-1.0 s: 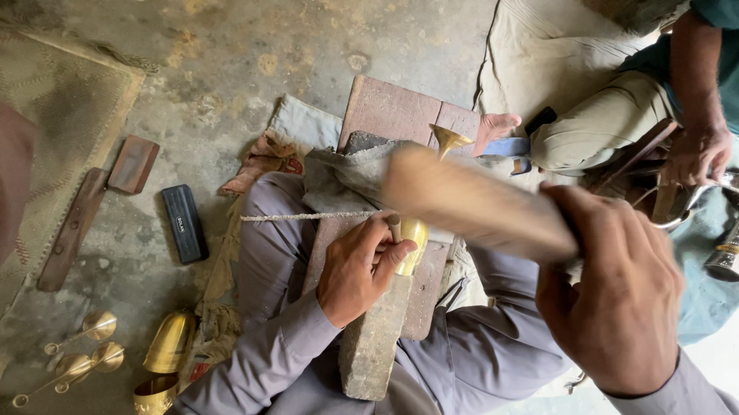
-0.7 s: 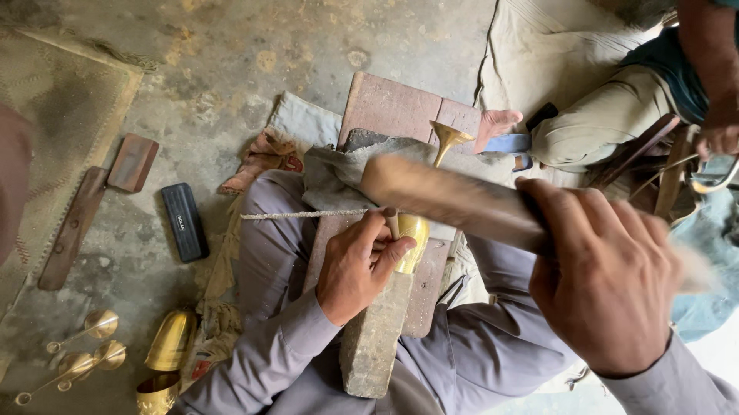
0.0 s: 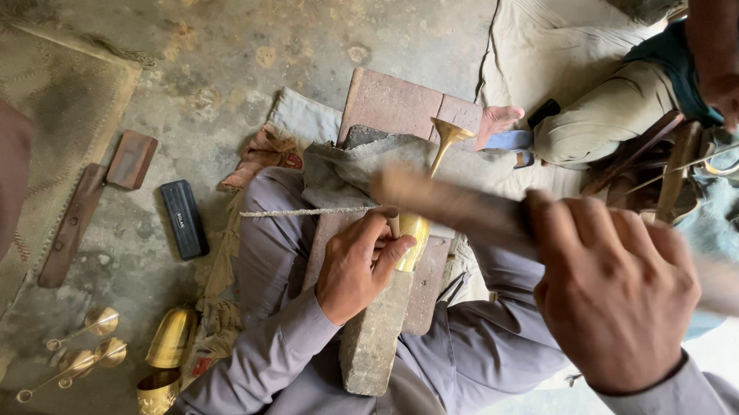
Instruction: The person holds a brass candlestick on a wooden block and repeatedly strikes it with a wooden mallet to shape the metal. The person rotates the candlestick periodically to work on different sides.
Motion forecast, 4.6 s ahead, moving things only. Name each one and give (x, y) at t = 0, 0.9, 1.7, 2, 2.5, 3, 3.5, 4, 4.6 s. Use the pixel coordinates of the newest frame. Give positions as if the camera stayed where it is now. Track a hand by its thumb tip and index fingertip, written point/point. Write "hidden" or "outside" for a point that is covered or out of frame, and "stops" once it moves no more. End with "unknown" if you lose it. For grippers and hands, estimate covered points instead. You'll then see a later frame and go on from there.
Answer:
wooden mallet bat: (537, 231) (535, 266) (514, 227) (507, 213) (550, 196) (489, 217) (500, 221) (526, 230) (508, 190)
small metal chisel: (393, 220) (390, 217) (442, 230) (441, 227) (440, 228) (436, 227) (434, 223) (434, 212) (420, 215)
left hand: (412, 241)/(395, 232) (402, 236)/(397, 205) (441, 251)/(444, 224) (439, 252)/(440, 229) (436, 252)/(442, 225) (435, 252)/(436, 224) (436, 250)/(432, 225) (440, 237)/(436, 213) (432, 238)/(427, 216)
right hand: (564, 233)/(553, 195) (525, 288)/(560, 265) (534, 251)/(566, 216) (533, 245)/(542, 215) (510, 243)/(517, 221) (507, 235)/(526, 220) (530, 250)/(540, 229) (556, 258)/(568, 230) (530, 227)/(554, 204)

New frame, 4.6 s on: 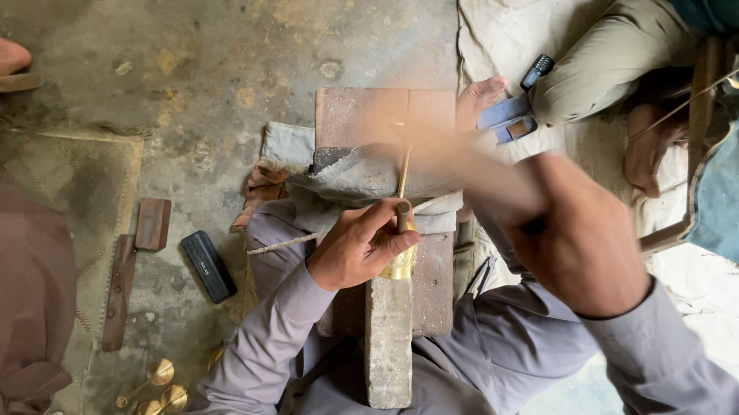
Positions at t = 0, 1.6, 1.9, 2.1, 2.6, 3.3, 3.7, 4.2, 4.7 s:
wooden mallet bat: (479, 175) (625, 283) (630, 280) (642, 291) (630, 279) (621, 283) (605, 289) (608, 275) (567, 238)
small metal chisel: (402, 217) hidden hidden hidden hidden hidden hidden (357, 226) (370, 221)
right hand: (511, 209)/(530, 180) (574, 314)/(595, 326) (576, 314)/(597, 324) (583, 319)/(601, 330) (574, 316)/(594, 326) (570, 317)/(590, 330) (562, 319)/(583, 329) (561, 306)/(584, 313) (528, 280)/(559, 276)

